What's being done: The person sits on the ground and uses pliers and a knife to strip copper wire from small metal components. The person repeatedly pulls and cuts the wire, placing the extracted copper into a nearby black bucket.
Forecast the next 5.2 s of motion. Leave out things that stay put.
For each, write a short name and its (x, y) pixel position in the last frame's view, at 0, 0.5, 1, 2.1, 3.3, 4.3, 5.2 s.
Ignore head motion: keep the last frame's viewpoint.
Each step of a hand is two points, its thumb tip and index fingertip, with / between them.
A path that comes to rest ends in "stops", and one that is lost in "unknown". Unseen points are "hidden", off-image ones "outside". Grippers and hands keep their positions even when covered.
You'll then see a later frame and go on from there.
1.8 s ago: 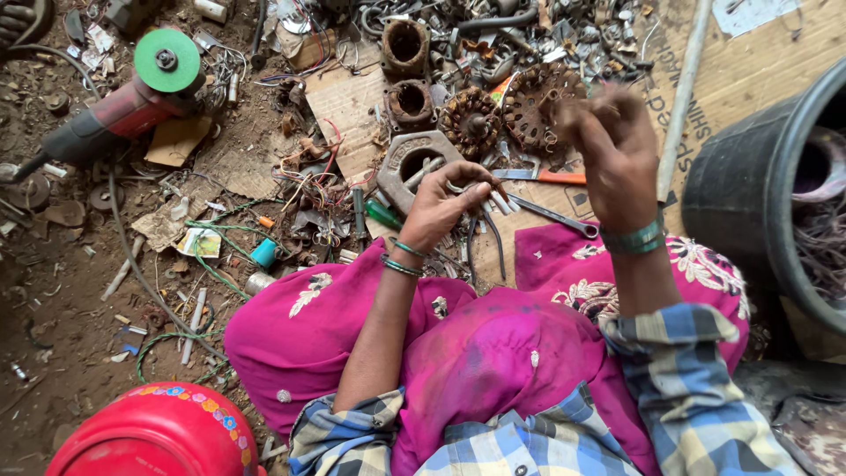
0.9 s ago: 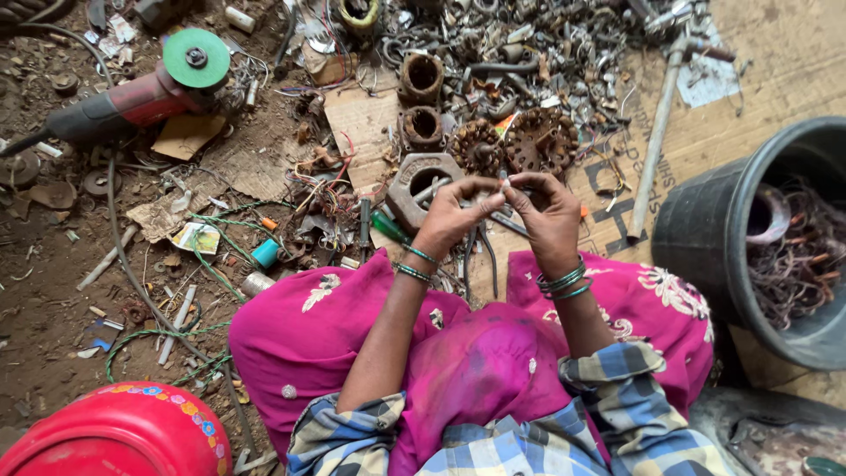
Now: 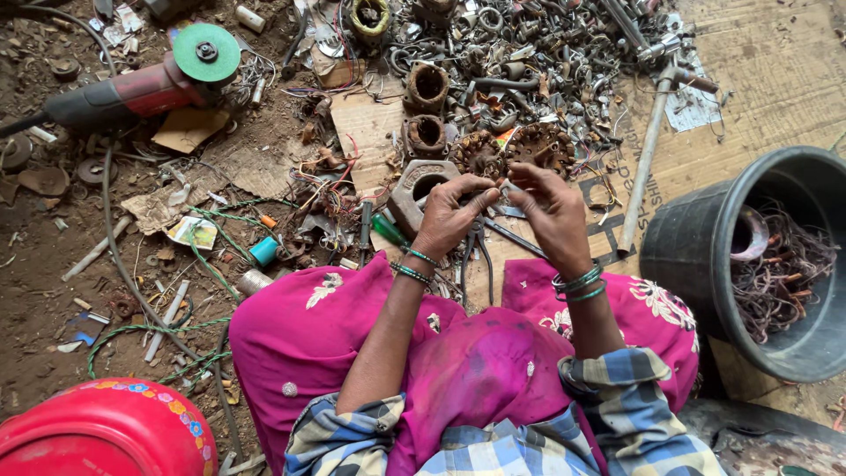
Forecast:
bunch of copper wire pieces with white sleeves: (504, 188) (485, 184) (500, 194) (511, 193) (533, 227) (473, 174) (515, 203)
left hand: (496, 196)/(497, 186) (483, 182)/(486, 182) (498, 197)/(496, 191) (517, 211)/(506, 211) (528, 228)/(526, 236) (470, 164)/(478, 178) (509, 206)/(510, 201)
right hand: (511, 193)/(512, 172) (524, 196)/(530, 190) (507, 198)/(507, 182) (532, 175)/(539, 181) (542, 221)/(533, 230) (548, 201)/(551, 197) (535, 204)/(529, 194)

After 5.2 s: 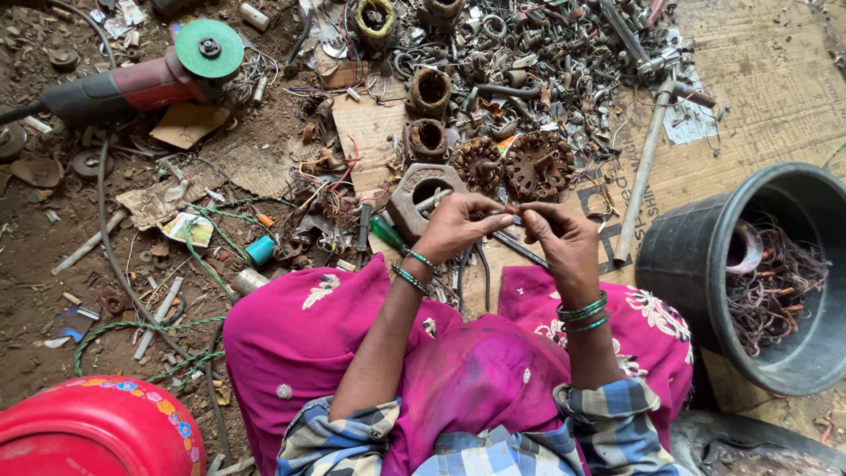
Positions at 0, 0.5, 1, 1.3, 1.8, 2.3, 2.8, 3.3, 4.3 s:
bunch of copper wire pieces with white sleeves: (513, 213) (502, 203) (506, 210) (506, 214) (504, 208) (522, 216) (514, 210) (518, 211) (494, 206)
left hand: (507, 215)/(507, 210) (502, 203)/(502, 201) (506, 214)/(508, 202) (507, 214)/(506, 204) (498, 200)/(496, 184) (510, 215)/(515, 206) (507, 210)/(508, 212) (508, 213)/(509, 207) (494, 207)/(490, 207)
right hand: (533, 214)/(527, 205) (513, 218)/(512, 209) (517, 223)/(501, 222) (504, 228)/(494, 235) (518, 216)/(505, 220) (545, 206)/(518, 230) (524, 216)/(518, 201) (521, 217)/(519, 208) (560, 206)/(565, 203)

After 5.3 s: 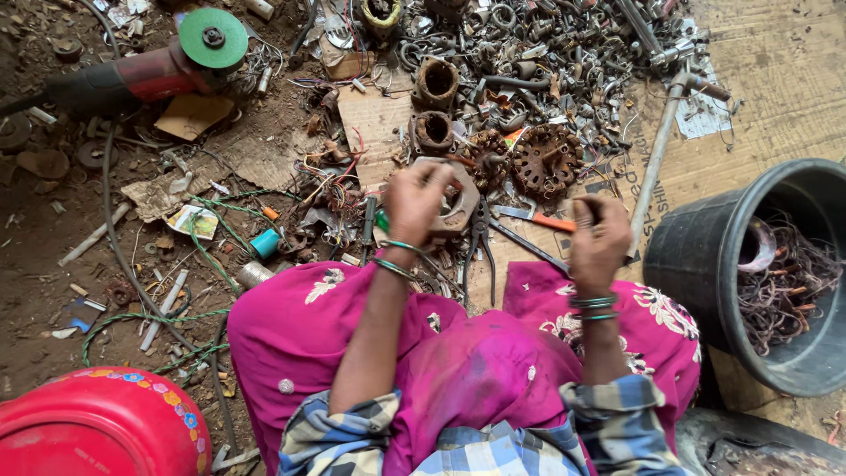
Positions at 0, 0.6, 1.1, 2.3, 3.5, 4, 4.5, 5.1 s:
bunch of copper wire pieces with white sleeves: (434, 185) (509, 222) (462, 196) (523, 194) (468, 255) (460, 258) (546, 216) (526, 256)
left hand: (461, 174)/(461, 178) (502, 210)/(500, 218) (443, 162)/(468, 168) (478, 186)/(484, 169) (464, 173)/(464, 144) (440, 157)/(440, 142) (510, 218)/(515, 198) (445, 162)/(457, 165)
right hand: (571, 201)/(576, 199) (528, 220)/(527, 203) (655, 200)/(669, 181) (548, 194)/(530, 192) (477, 245)/(479, 264) (475, 239)/(474, 254) (581, 193)/(553, 186) (529, 237)/(505, 230)

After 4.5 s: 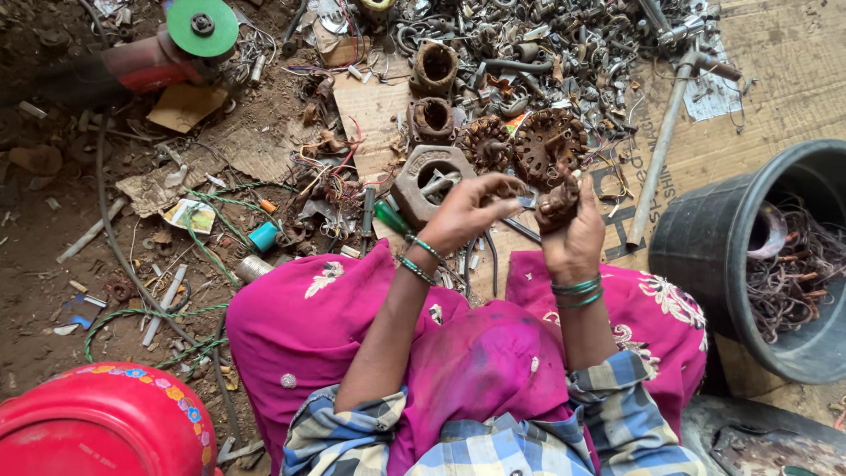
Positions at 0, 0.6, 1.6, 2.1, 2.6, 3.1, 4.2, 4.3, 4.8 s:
bunch of copper wire pieces with white sleeves: (555, 205) (535, 246) (536, 209) (537, 208) (551, 191) (579, 190) (480, 216) (470, 208) (485, 206)
left hand: (519, 207)/(524, 186) (452, 148)/(464, 151) (468, 156)/(471, 143) (481, 177)/(481, 170) (504, 215)/(497, 212) (496, 239)/(491, 232) (480, 167)/(486, 166) (460, 151)/(466, 149) (483, 173)/(492, 169)
right hand: (593, 181)/(564, 174) (538, 227)/(513, 219) (559, 190)/(547, 179) (562, 205)/(545, 181) (574, 189)/(587, 183) (605, 185)/(603, 181) (472, 230)/(470, 211) (482, 224)/(477, 213) (479, 227)/(494, 186)

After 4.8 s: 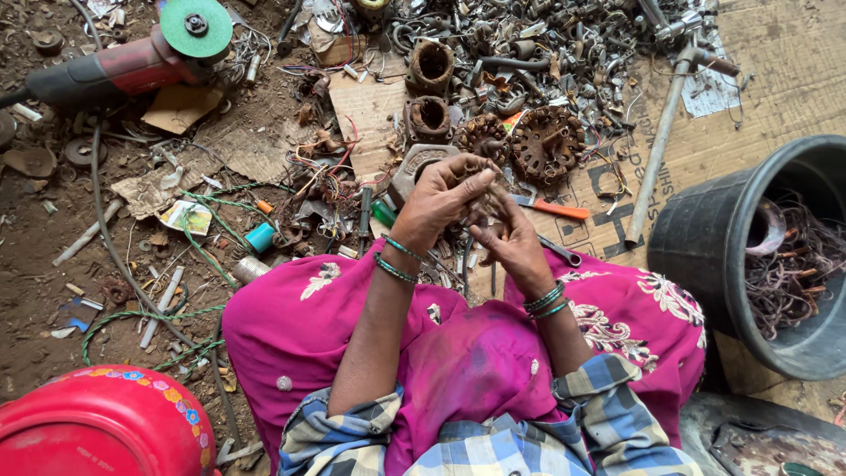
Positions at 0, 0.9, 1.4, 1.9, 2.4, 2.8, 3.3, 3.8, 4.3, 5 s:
bunch of copper wire pieces with white sleeves: (484, 206) (514, 201) (520, 205) (512, 199) (539, 213) (563, 203) (536, 210) (524, 225) (549, 216) (582, 204)
left hand: (482, 174)/(491, 169) (502, 209)/(494, 193) (501, 203)/(496, 196) (498, 190)/(494, 182) (500, 211)/(500, 205) (513, 217)/(502, 210) (516, 208)/(512, 199) (456, 175)/(456, 166) (393, 187)/(392, 184) (244, 192)/(233, 175)
right hand: (478, 228)/(493, 185) (508, 219)/(511, 207) (530, 202)/(530, 190) (516, 210)/(516, 187) (545, 208)/(546, 192) (560, 196)/(569, 180) (546, 203)/(550, 187) (532, 222)/(526, 200) (808, 223)/(799, 211) (606, 198)/(602, 184)

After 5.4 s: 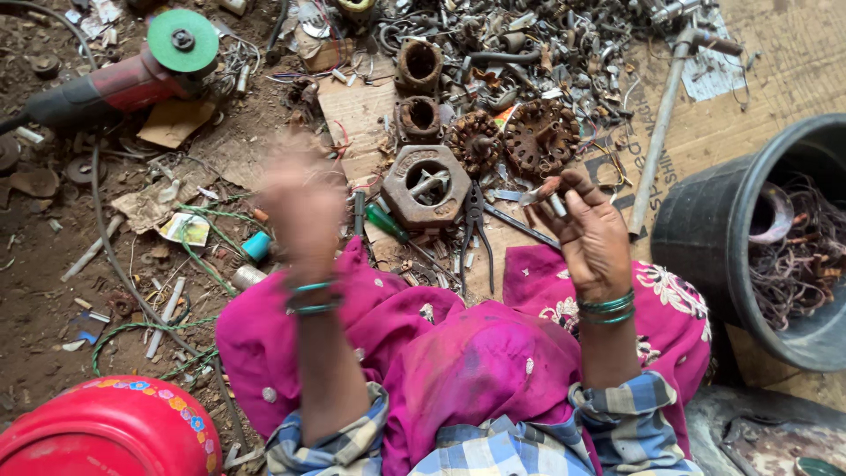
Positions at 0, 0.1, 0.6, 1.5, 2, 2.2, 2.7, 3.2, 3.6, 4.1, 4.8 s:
bunch of copper wire pieces with white sleeves: (550, 198) (537, 200) (520, 208) (523, 195) (512, 201) (511, 199) (511, 197) (516, 198) (511, 203) (622, 175) (689, 203)
left hand: (330, 175)/(326, 152) (433, 186)/(436, 169) (500, 202)/(511, 205) (484, 185)/(491, 177) (503, 196)/(502, 190) (504, 194)/(508, 200) (500, 188)/(500, 214) (504, 194)/(501, 192) (498, 190)/(511, 202) (488, 193)/(483, 208) (422, 161)/(434, 163)
right hand: (572, 193)/(567, 176) (558, 194)/(551, 178) (541, 207)/(533, 195) (542, 204)/(541, 189) (524, 212)/(518, 194) (525, 210)/(519, 190) (530, 202)/(527, 185) (526, 207)/(520, 196) (530, 206)/(525, 190) (627, 177)/(623, 171) (714, 183)/(706, 171)

